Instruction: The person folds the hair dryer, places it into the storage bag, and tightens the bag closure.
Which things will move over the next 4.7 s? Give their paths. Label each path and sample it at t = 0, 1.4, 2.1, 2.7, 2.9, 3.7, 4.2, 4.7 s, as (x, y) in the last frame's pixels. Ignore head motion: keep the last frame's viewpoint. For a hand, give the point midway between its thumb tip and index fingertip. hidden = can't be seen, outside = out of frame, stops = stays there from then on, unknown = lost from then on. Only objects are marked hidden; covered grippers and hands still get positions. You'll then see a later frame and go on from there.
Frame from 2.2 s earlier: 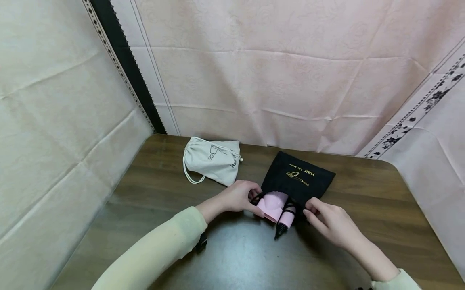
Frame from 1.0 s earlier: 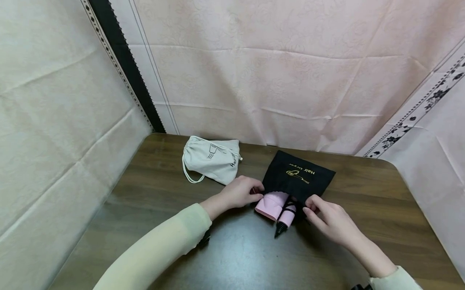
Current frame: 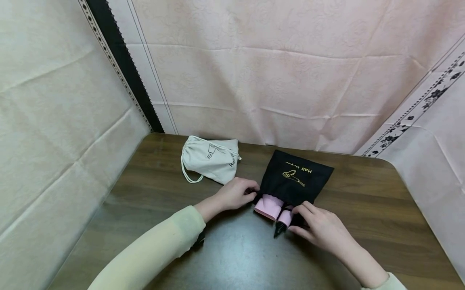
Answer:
black drawstring storage bag: (294, 180) (290, 177) (283, 180) (280, 176) (279, 176) (276, 175) stops
pink folded hair dryer: (274, 209) (280, 200) (285, 173) (285, 166) (286, 168) (284, 168) (281, 167) hidden
left hand: (256, 194) (258, 187) (254, 158) (252, 147) (252, 146) (255, 142) (248, 141) (237, 138)
right hand: (290, 222) (305, 207) (322, 174) (319, 162) (318, 165) (310, 176) (319, 173) (332, 166)

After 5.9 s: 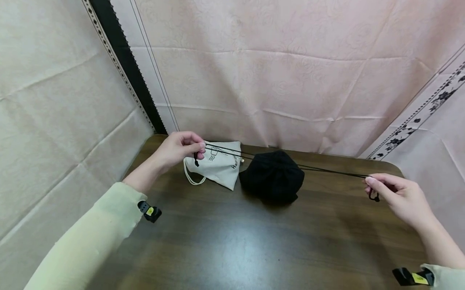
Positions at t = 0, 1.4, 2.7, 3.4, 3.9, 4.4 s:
black drawstring storage bag: (272, 177) (267, 205) (263, 210) (264, 210) (262, 210) (260, 210)
left hand: (203, 147) (221, 180) (226, 198) (224, 192) (228, 195) (230, 200)
right hand: (365, 182) (325, 199) (297, 201) (288, 203) (278, 202) (272, 203)

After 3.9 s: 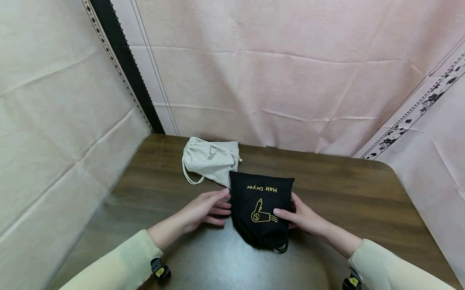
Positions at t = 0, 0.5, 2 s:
black drawstring storage bag: (261, 209) (259, 209) (285, 175)
left hand: (227, 194) (230, 199) (218, 183)
right hand: (277, 200) (271, 201) (298, 168)

